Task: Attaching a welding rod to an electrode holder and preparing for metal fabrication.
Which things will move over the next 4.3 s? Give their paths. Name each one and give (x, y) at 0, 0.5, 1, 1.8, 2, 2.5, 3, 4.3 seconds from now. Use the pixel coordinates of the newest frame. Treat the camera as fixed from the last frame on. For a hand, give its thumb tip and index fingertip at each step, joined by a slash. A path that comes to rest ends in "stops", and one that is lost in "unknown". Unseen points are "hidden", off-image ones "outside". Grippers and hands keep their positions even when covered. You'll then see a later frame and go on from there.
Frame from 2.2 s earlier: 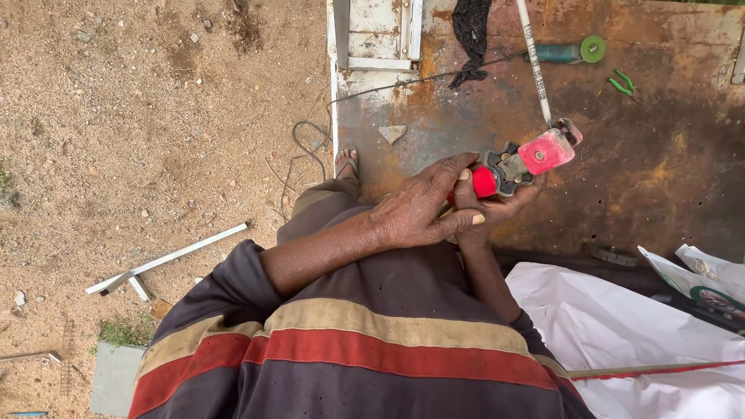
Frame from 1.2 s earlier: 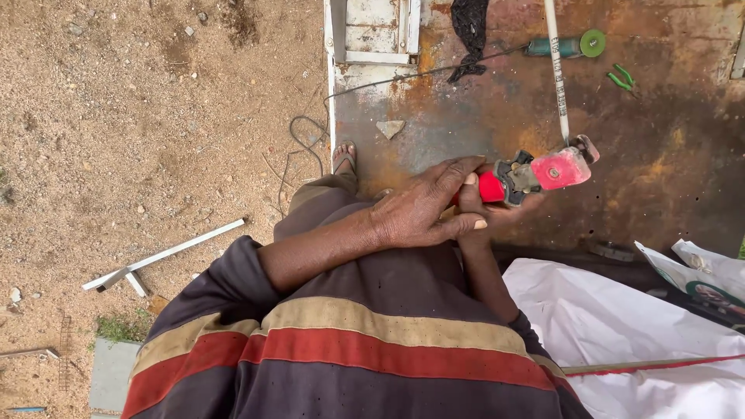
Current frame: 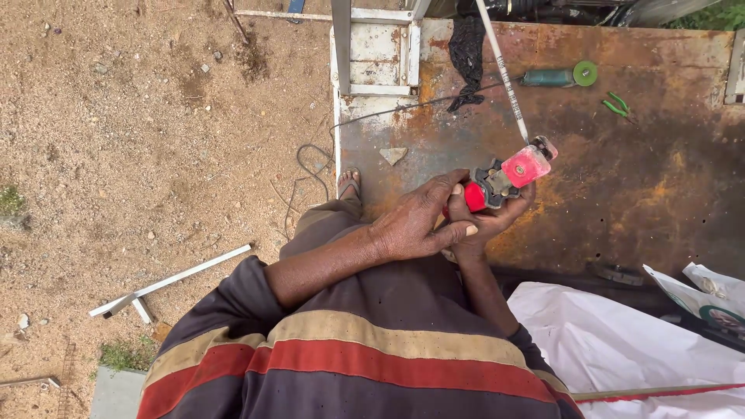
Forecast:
red electrode holder with welding rod: (492, 187) (503, 198) (503, 188) (495, 185) (496, 183) (496, 185) (505, 189) (507, 197)

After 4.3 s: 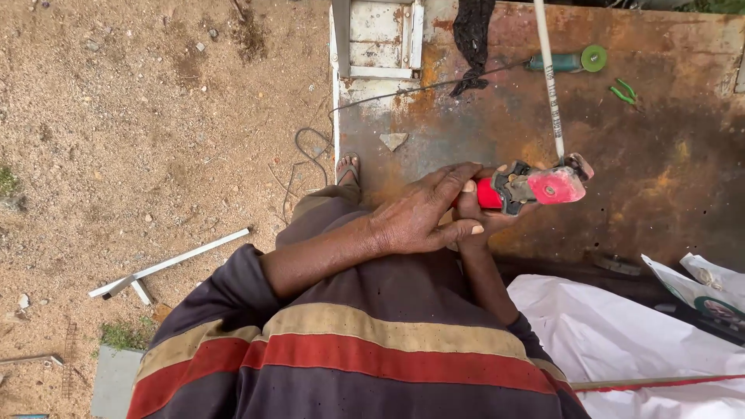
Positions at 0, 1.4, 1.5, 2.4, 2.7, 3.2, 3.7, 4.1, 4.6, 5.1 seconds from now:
red electrode holder with welding rod: (510, 191) (497, 177) (498, 178) (506, 182) (501, 178) (495, 172) (515, 196) (526, 199) (506, 179) (499, 176)
left hand: (476, 231)/(476, 163) (472, 222)/(463, 156) (473, 222)/(463, 157) (477, 226)/(470, 160) (473, 224)/(465, 157) (470, 219)/(459, 152) (476, 236)/(474, 164) (484, 241)/(492, 173) (476, 225)/(470, 158) (470, 222)/(463, 155)
right hand: (474, 182)/(538, 172) (463, 176)/(530, 162) (465, 175)/(531, 162) (473, 181)/(542, 174) (467, 179)/(536, 168) (463, 170)/(530, 160) (476, 187)/(540, 178) (487, 193)/(558, 187) (472, 177)/(542, 168) (466, 175)/(533, 160)

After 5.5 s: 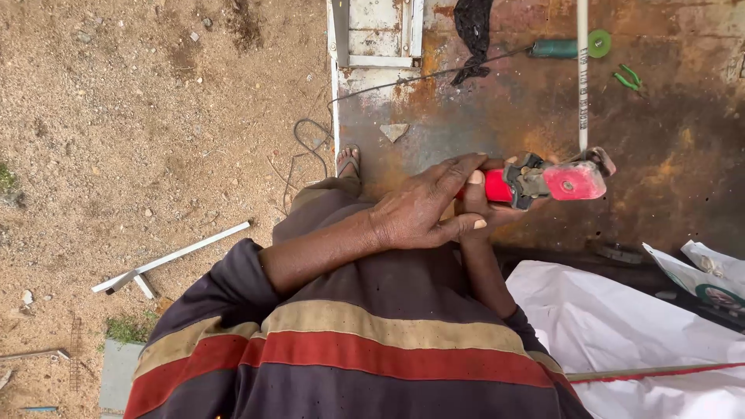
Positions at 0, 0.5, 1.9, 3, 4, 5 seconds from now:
red electrode holder with welding rod: (520, 184) (660, 242) (605, 234) (606, 233) (557, 212) (539, 219)
left hand: (477, 224)/(479, 152) (547, 287)/(573, 180) (520, 274)/(543, 207) (453, 199)/(450, 167) (470, 206)/(457, 132) unknown
right hand: (479, 174)/(550, 163) (584, 208)/(676, 222) (544, 222)/(628, 216) (602, 233)/(596, 223) (553, 211)/(546, 213) (551, 208)/(542, 209)

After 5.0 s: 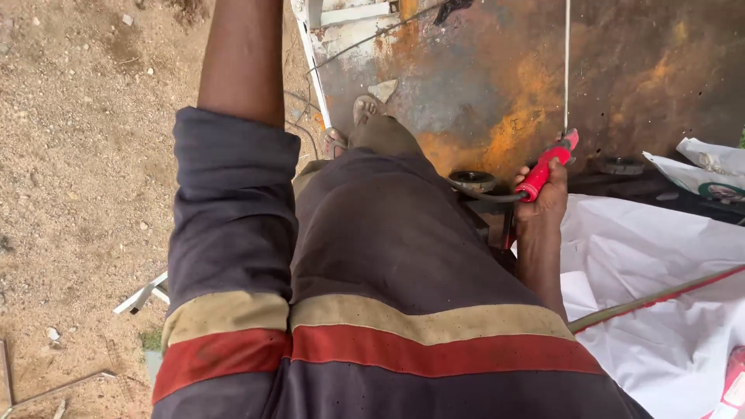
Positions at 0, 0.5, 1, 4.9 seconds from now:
red electrode holder with welding rod: (549, 164) (589, 154) (557, 114) outside
right hand: (562, 152)/(551, 152) (586, 150)/(579, 153) (556, 111)/(537, 97) outside

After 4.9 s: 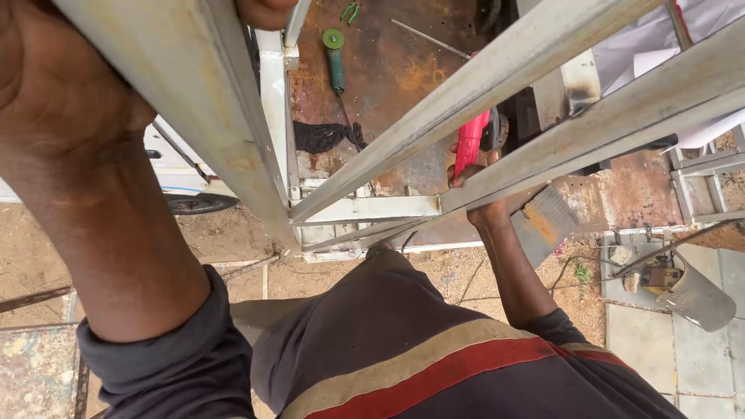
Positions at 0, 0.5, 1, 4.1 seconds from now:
red electrode holder with welding rod: (471, 130) outside outside hidden
right hand: (499, 153)/(456, 163) (692, 215)/(715, 199) outside unknown

